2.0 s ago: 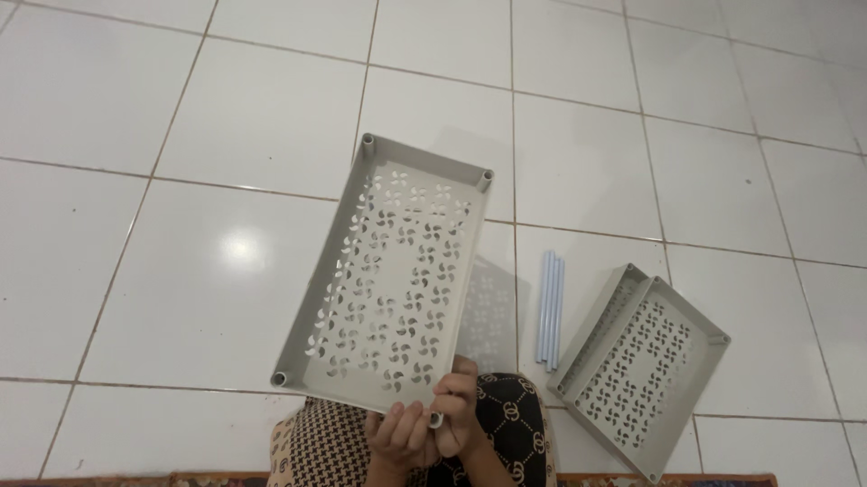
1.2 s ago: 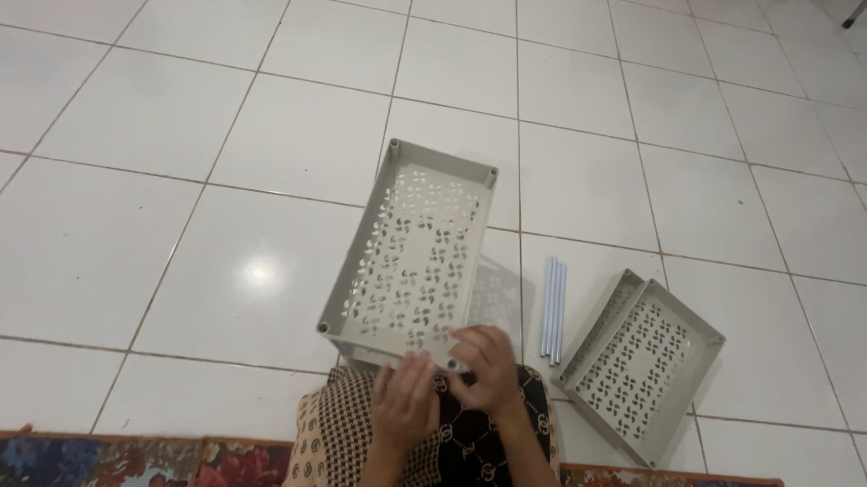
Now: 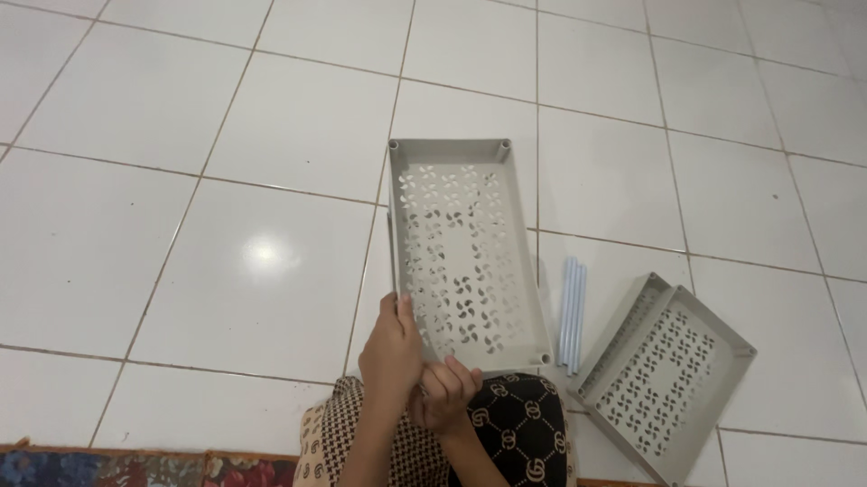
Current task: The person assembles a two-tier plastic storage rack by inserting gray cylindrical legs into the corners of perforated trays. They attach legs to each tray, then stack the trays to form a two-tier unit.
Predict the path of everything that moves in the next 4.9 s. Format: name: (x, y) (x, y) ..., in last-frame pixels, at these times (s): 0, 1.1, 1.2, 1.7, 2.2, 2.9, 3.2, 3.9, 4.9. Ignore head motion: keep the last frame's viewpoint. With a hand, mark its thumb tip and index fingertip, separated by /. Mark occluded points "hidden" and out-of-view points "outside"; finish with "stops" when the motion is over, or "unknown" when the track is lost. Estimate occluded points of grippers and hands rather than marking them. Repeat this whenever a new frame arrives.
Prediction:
gray two-tier plastic rack: (463, 254) (466, 253) (456, 251) (441, 267) (447, 268) (385, 261) (378, 256) (384, 270) (427, 236)
left hand: (403, 294)/(397, 292) (421, 296)/(393, 267) (474, 338)/(449, 302) (475, 361)/(484, 328) (355, 320)/(373, 293) (458, 384)/(464, 379) (460, 391)/(460, 392) (484, 400)/(467, 390) (420, 341)/(409, 323)
right hand: (413, 379)/(422, 367) (499, 366)/(514, 344) (483, 377)/(502, 348) (522, 357)/(523, 333) (521, 346)/(556, 319) (476, 368)/(472, 365) (446, 379)/(466, 374) (454, 375)/(469, 373) (527, 348)/(512, 322)

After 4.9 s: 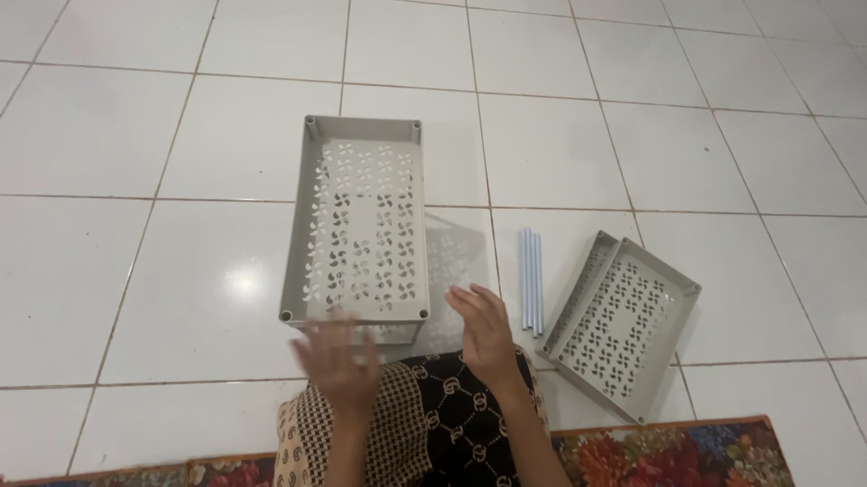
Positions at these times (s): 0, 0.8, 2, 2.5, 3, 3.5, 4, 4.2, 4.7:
gray two-tier plastic rack: (359, 227) (351, 242) (400, 247) (389, 253) (391, 263) (393, 269) (395, 239) (398, 239) (390, 241)
left hand: (367, 326)/(353, 311) (408, 362)/(407, 352) (415, 347)/(417, 321) (423, 328)/(421, 311) (390, 301)/(385, 326) (389, 309)/(384, 328) (292, 330)/(296, 291) (317, 322)/(303, 287) (395, 354)/(395, 339)
right hand: (468, 317)/(448, 294) (399, 344)/(414, 336) (493, 272)/(497, 287) (439, 314)/(445, 319) (413, 293)/(421, 309) (417, 304)/(422, 317) (440, 253)/(436, 256) (367, 334)/(377, 304) (436, 345)/(445, 343)

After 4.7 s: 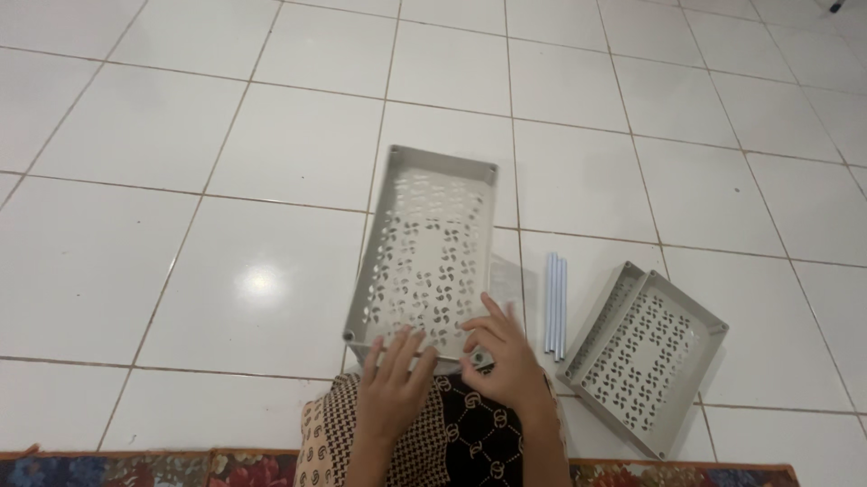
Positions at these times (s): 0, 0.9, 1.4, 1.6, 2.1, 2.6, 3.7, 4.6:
gray two-tier plastic rack: (427, 257) (411, 262) (425, 268) (442, 282) (429, 263) (404, 269) (362, 258) (143, 172)
left hand: (424, 364)/(426, 349) (412, 363)/(410, 355) (453, 387)/(447, 357) (436, 367)/(419, 333) (432, 324)/(417, 308) (425, 318)/(416, 333) (399, 306)/(388, 322) (211, 191)/(213, 219)
right hand: (464, 358)/(473, 357) (416, 368)/(419, 371) (521, 338)/(513, 342) (560, 312)/(567, 295) (431, 337)/(439, 316) (449, 308)/(446, 326) (419, 302)/(418, 316) (229, 183)/(236, 197)

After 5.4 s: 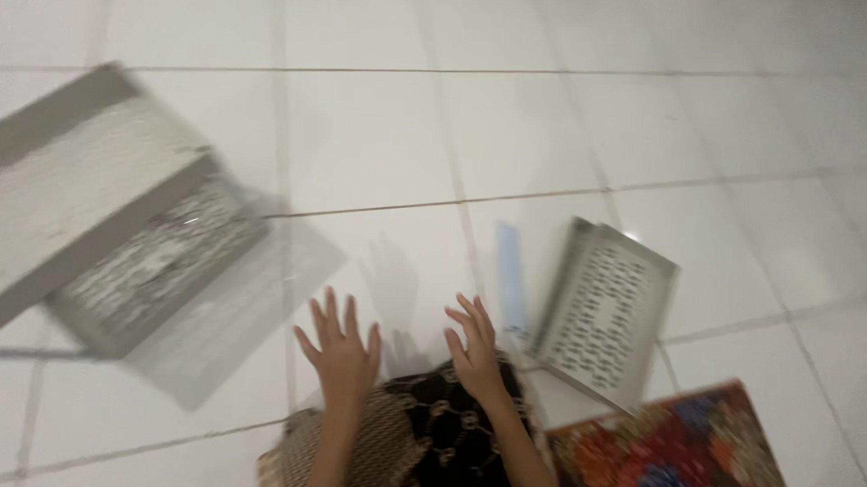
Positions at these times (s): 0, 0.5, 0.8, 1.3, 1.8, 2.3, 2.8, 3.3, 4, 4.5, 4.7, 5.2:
gray perforated tray: (607, 317) (607, 317) (610, 314) (625, 315) (585, 274) (403, 256) (382, 267) (394, 260) stops
pale blue-gray leg rod: (504, 276) (504, 276) (504, 276) (504, 276) (504, 276) (504, 276) (504, 276) (504, 276) (486, 258) (503, 272) (444, 312) (386, 321)
left hand: (375, 325)/(347, 296) (569, 358)/(549, 326) (535, 328)/(530, 321) (564, 343)/(552, 329) (502, 322)/(493, 309) (346, 316)/(339, 303) (339, 334)/(330, 322) (379, 333)/(351, 308) (455, 299)/(456, 273) (361, 338)/(355, 318) (340, 346)/(329, 330) (354, 346)/(350, 329)
right hand: (446, 329)/(445, 309) (632, 387)/(649, 374) (650, 388)/(627, 380) (642, 391)/(626, 386) (609, 360)/(602, 353) (450, 295)/(445, 287) (430, 320)/(436, 305) (473, 300)/(488, 287) (469, 299)/(473, 286) (466, 299)/(472, 290) (400, 328)/(403, 320) (370, 336)/(371, 330)

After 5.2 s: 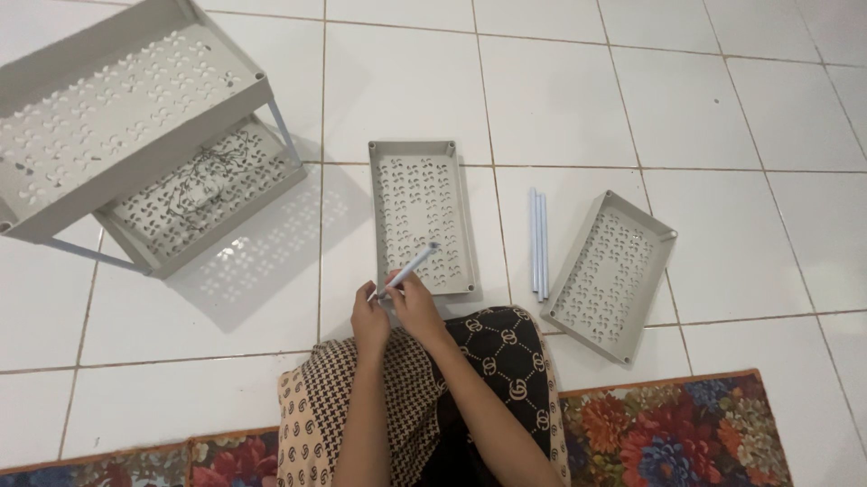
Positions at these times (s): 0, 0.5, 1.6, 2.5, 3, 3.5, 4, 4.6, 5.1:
gray perforated tray: (421, 219) (413, 221) (413, 219) (415, 218) (396, 208) stops
pale blue-gray leg rod: (405, 271) (363, 277) (386, 284) (375, 282) (327, 248) stops
pale blue-gray leg rod: (535, 241) (535, 241) (535, 241) (535, 241) (535, 241) (535, 241) (515, 230) (476, 271) (453, 279)
left hand: (372, 299)/(370, 284) (378, 287)/(369, 272) (384, 289)/(376, 278) (387, 300)/(371, 289) (381, 283)/(341, 270) (493, 266)/(489, 251) (447, 280)/(444, 263) (409, 306)/(410, 286) (417, 319)/(415, 288)
right hand: (388, 288)/(390, 282) (376, 289)/(371, 276) (378, 280)/(386, 268) (410, 277)/(412, 261) (443, 279)/(438, 269) (507, 263)/(503, 260) (493, 272)/(509, 257) (440, 278)/(439, 276) (430, 286)/(426, 282)

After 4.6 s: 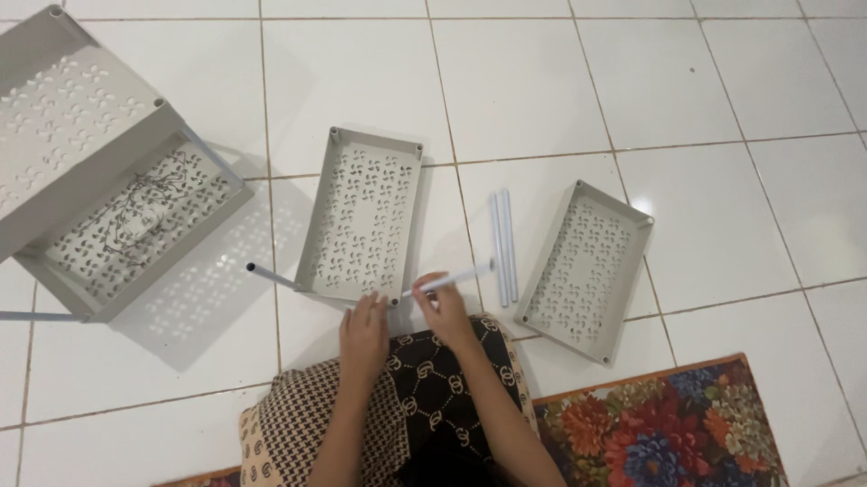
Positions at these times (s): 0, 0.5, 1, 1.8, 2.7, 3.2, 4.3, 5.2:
gray perforated tray: (362, 216) (359, 219) (360, 218) (354, 223) (369, 233) (340, 253) (363, 235) (374, 233)
pale blue-gray leg rod: (274, 277) (274, 277) (274, 277) (274, 277) (247, 244) (212, 204) (261, 136) (268, 141)
pale blue-gray leg rod: (448, 280) (418, 295) (399, 298) (408, 292) (339, 320) (242, 316) (367, 100) (372, 106)
left hand: (382, 322)/(381, 301) (394, 333)/(388, 300) (394, 335)/(388, 303) (428, 266)/(420, 293) (356, 286)/(367, 317) (281, 300)/(213, 301) (368, 319)/(348, 289) (386, 313)/(382, 294)
right hand: (412, 289)/(412, 287) (400, 301)/(397, 296) (392, 307)/(391, 302) (396, 294)/(396, 291) (404, 303)/(401, 269) (424, 284)/(421, 269) (430, 290)/(423, 283) (477, 274)/(494, 256)

